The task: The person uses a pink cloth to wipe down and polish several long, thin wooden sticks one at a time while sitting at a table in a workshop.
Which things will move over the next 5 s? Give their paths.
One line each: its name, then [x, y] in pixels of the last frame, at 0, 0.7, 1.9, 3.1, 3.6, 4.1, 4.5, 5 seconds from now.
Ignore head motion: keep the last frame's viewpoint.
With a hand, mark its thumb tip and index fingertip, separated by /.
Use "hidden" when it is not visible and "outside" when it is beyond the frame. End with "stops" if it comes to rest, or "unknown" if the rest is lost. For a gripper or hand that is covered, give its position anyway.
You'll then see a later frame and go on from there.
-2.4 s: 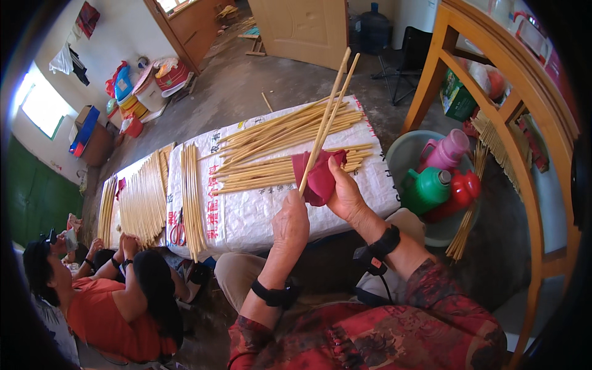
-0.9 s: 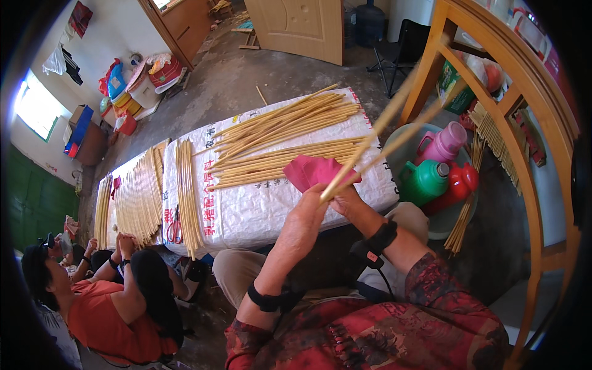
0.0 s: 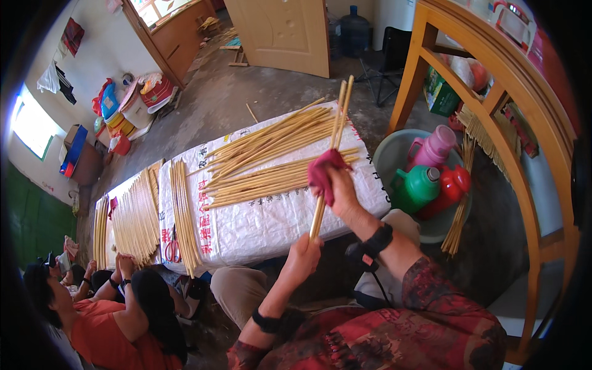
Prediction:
pink cloth: [325, 172] [307, 191] [333, 163] [301, 192] [340, 142] [298, 191] [302, 189] [282, 227]
pair of thin wooden sticks: [331, 162] [318, 158] [337, 172] [299, 130] [296, 210] [270, 147] [287, 158] [256, 208]
left hand: [317, 240]/[320, 247] [308, 228]/[314, 239] [307, 263]/[309, 270] [297, 221]/[300, 227] [267, 301]/[270, 308] [281, 239]/[277, 237] [297, 236]/[303, 236] [239, 178]/[250, 174]
right hand: [326, 163]/[318, 166] [315, 178]/[305, 178] [340, 149]/[329, 156] [299, 179]/[288, 180] [356, 129]/[338, 132] [298, 175]/[281, 178] [288, 180]/[286, 181] [270, 231]/[270, 232]

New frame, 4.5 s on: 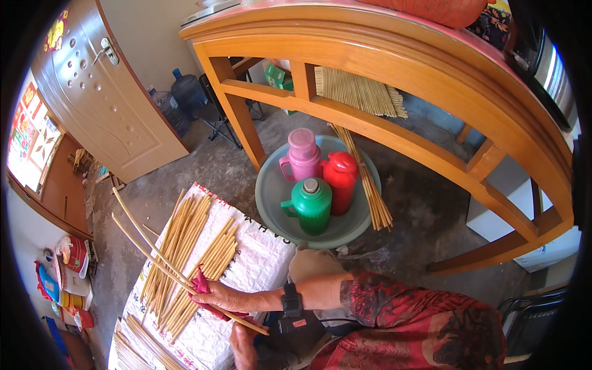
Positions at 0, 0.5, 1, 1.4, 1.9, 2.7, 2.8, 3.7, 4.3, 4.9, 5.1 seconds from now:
pink cloth: [208, 294] [226, 324] [221, 323] [253, 331] [273, 327] [212, 277] [214, 268] [216, 286] [213, 304] [214, 297] [203, 287]
pair of thin wooden sticks: [180, 277] [197, 323] [194, 320] [191, 329] [182, 322] [203, 294] [208, 281] [186, 278] [167, 287] [168, 296] [164, 301]
left hand: [237, 326]/[244, 321] [166, 313]/[171, 303] [171, 309]/[179, 308] [157, 319]/[163, 316] [150, 337]/[156, 336] [209, 319]/[212, 307] [221, 323]/[226, 314] [219, 300]/[215, 297] [200, 304]/[201, 303] [205, 311]/[204, 310] [205, 312]/[204, 312]
right hand: [192, 297]/[193, 296] [220, 334]/[221, 332] [208, 329]/[220, 331] [241, 338]/[251, 335] [259, 324]/[270, 328] [201, 256]/[200, 262] [203, 249]/[203, 254] [209, 257]/[199, 269] [213, 286]/[212, 289] [216, 279]/[209, 270] [210, 272]/[203, 256]

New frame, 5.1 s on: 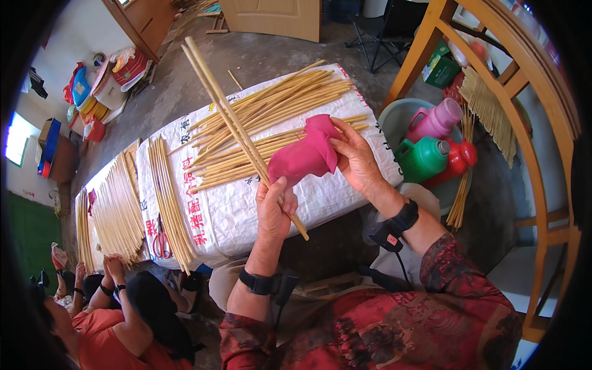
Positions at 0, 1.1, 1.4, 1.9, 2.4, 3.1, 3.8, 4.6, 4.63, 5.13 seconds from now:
pink cloth: [305, 154] [300, 192] [302, 198] [312, 197] [304, 190] [319, 165] [282, 186] [325, 208] [325, 208] [291, 184]
pair of thin wooden sticks: [243, 139] [236, 124] [261, 131] [259, 135] [263, 146] [291, 164] [247, 150] [275, 139] [279, 140] [264, 117]
left hand: [284, 181]/[283, 180] [277, 183]/[277, 170] [281, 185]/[283, 181] [285, 179]/[289, 174] [278, 185]/[276, 185] [295, 180]/[306, 184] [270, 174]/[272, 169] [294, 189]/[291, 174] [294, 189]/[292, 178] [284, 171]/[284, 173]
right hand: [330, 143]/[328, 124] [324, 164]/[300, 185] [323, 159]/[297, 176] [298, 222]/[287, 231] [334, 152]/[305, 164] [333, 152]/[326, 142] [306, 197]/[304, 169] [320, 189]/[307, 192] [320, 189]/[307, 191] [322, 177]/[318, 186]

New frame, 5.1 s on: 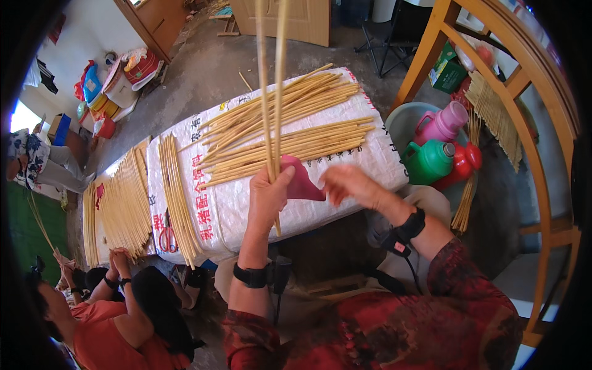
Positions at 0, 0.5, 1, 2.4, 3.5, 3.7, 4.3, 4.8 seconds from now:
pink cloth: [298, 181] [340, 183] [324, 179] [340, 144] [318, 219] [318, 233] [375, 105] [332, 131]
pair of thin wooden sticks: [273, 116] [369, 137] [334, 156] [369, 134] [361, 157] [357, 176] [247, 350] [155, 221]
left hand: [291, 168]/[291, 171] [322, 203]/[324, 194] [326, 193]/[333, 203] [336, 218]/[340, 228] [330, 246]/[328, 246] [325, 243]/[330, 257] [249, 339]/[253, 344] [185, 261]/[186, 265]
right hand: [328, 176]/[324, 185] [315, 200]/[312, 188] [331, 165]/[320, 170] [351, 123]/[344, 132] [344, 206]/[324, 197] [336, 214]/[321, 206] [377, 89]/[365, 87] [339, 117]/[330, 115]

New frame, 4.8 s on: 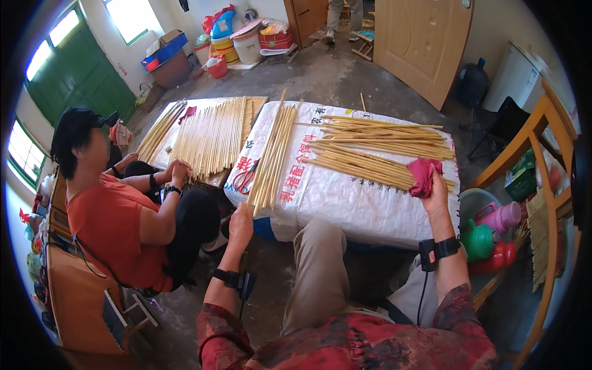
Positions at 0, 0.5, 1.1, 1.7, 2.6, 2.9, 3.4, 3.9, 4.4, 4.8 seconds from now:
pink cloth: [423, 177] [413, 182] [410, 185] [406, 187] [450, 177] [462, 185] [456, 184] [449, 186] [433, 192] [417, 174]
pair of thin wooden sticks: hidden hidden hidden hidden [371, 181] [371, 181] [367, 184] [365, 187] [403, 158] [416, 186]
left hand: [250, 207]/[247, 211] [265, 196]/[262, 197] [277, 195]/[262, 179] [263, 193]/[257, 178] [362, 171]/[358, 169] [355, 185]/[356, 177] [352, 181]/[354, 178] [363, 187]/[364, 186] [398, 176]/[399, 180] [415, 195]/[416, 205]
right hand: [433, 168]/[427, 164] [421, 170]/[416, 167] [417, 172]/[412, 170] [414, 173]/[409, 173] [465, 170]/[458, 164] [475, 177]/[469, 171] [470, 176]/[464, 171] [462, 177]/[453, 172] [446, 180]/[437, 176] [426, 166]/[422, 162]

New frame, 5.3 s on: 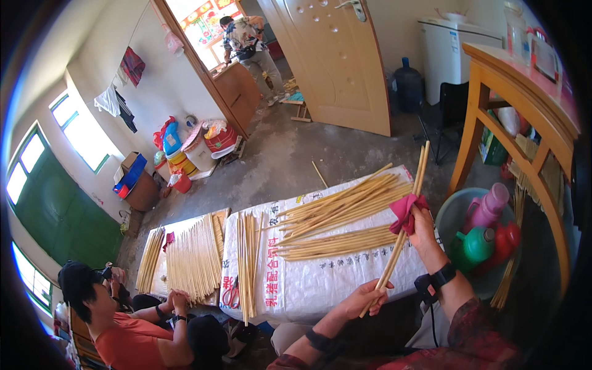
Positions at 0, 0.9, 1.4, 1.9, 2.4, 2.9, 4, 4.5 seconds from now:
pink cloth: [406, 212] [376, 255] [381, 251] [381, 252] [420, 214] [387, 225] [405, 217] [383, 245]
pair of thin wooden sticks: [402, 233] [378, 195] [376, 196] [390, 213] [382, 288] [342, 224] [394, 263] [393, 227]
left hand: [384, 289]/[392, 289] [374, 261]/[373, 270] [376, 262]/[378, 269] [387, 284]/[384, 293] [333, 354]/[333, 356] [337, 304]/[339, 307] [356, 342]/[361, 346] [376, 297]/[379, 302]
right hand: [413, 200]/[409, 196] [386, 246]/[370, 246] [397, 237]/[380, 239] [387, 238]/[381, 235] [426, 199]/[418, 201] [415, 207]/[396, 205] [416, 203]/[408, 204] [392, 229]/[383, 232]

